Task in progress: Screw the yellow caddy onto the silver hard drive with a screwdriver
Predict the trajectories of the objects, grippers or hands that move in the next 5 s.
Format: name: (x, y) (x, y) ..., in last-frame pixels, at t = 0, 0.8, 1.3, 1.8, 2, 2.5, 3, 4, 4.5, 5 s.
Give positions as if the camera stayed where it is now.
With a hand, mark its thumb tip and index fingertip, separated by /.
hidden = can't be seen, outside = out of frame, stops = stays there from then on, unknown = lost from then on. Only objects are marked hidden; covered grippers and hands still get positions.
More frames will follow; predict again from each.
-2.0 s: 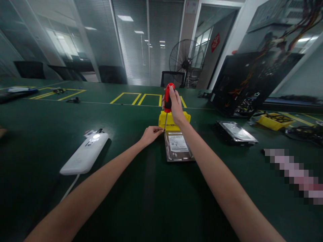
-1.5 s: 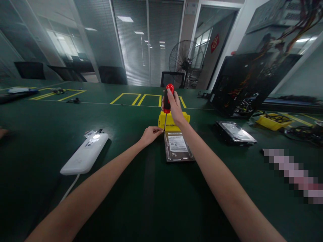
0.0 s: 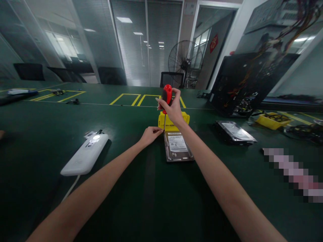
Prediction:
red and black screwdriver: (166, 105) (167, 105) (168, 107) (187, 96) (200, 107) (202, 110) (176, 105) (175, 107) stops
right hand: (161, 98)/(167, 90) (160, 97)/(166, 90) (164, 94)/(169, 89) (205, 72)/(194, 77) (207, 84)/(201, 90) (209, 96)/(214, 98) (177, 89)/(187, 89) (173, 92)/(180, 88) stops

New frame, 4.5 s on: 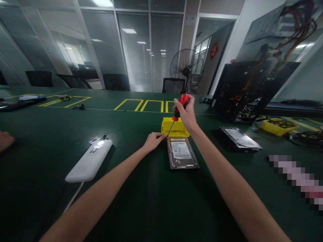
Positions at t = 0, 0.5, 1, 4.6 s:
left hand: (166, 136)/(167, 136) (166, 136)/(167, 137) (166, 136)/(167, 137) outside
right hand: (176, 100)/(182, 97) (175, 101)/(182, 96) (168, 104)/(172, 94) (169, 98)/(170, 91)

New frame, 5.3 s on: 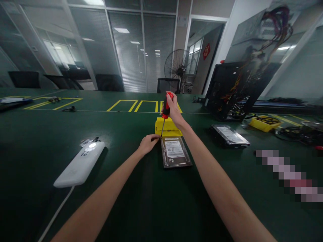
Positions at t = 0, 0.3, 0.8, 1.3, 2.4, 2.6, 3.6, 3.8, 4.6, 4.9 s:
red and black screwdriver: (166, 112) (165, 113) (164, 113) (166, 114) (193, 102) (203, 111) (199, 141) (199, 142) (196, 138) (196, 138)
left hand: (158, 138)/(161, 137) (157, 139)/(161, 137) (156, 140)/(160, 137) (156, 140)/(160, 137) (157, 140)/(161, 137) (157, 140)/(160, 134) (157, 133)/(156, 131) stops
right hand: (167, 96)/(166, 92) (166, 97)/(169, 92) (164, 97)/(164, 93) (169, 94)/(164, 93) (206, 81)/(203, 81) (206, 91)/(206, 92) (186, 132)/(189, 130) (188, 131)/(190, 128) (174, 131)/(173, 130) (171, 130)/(169, 129)

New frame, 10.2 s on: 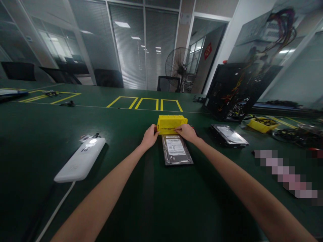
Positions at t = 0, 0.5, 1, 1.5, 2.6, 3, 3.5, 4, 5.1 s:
left hand: (159, 132)/(159, 131) (159, 132)/(158, 130) (159, 132)/(159, 130) (159, 132)/(159, 130) (160, 133)/(159, 131) (160, 133)/(159, 132) (160, 133)/(159, 131) (160, 133)/(159, 131) (165, 134)/(167, 132)
right hand: (177, 131)/(175, 130) (177, 130)/(175, 130) (179, 130)/(177, 130) (177, 131)/(175, 131) (184, 134)/(181, 135) (184, 135)/(181, 134) (184, 135)/(180, 134) (184, 136)/(180, 135) (187, 136)/(181, 134)

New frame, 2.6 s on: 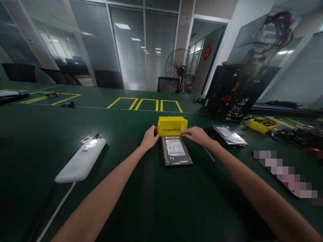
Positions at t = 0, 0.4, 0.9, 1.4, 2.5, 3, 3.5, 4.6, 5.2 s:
red and black screwdriver: (201, 143) (201, 143) (201, 143) (201, 143) (201, 143) (199, 142) (202, 119) (197, 140) (196, 142)
left hand: (160, 133)/(158, 132) (160, 134)/(158, 132) (160, 134)/(158, 132) (160, 134)/(158, 132) (164, 134)/(166, 133) (179, 138)/(178, 134) (186, 139)/(180, 136) (185, 143)/(180, 135) (178, 174)/(175, 149)
right hand: (184, 135)/(181, 135) (183, 135)/(181, 135) (183, 135)/(180, 134) (183, 136)/(180, 135) (186, 137)/(181, 134) (192, 129)/(191, 127) (197, 108)/(198, 111) (182, 138)/(181, 135) (182, 137)/(183, 136)

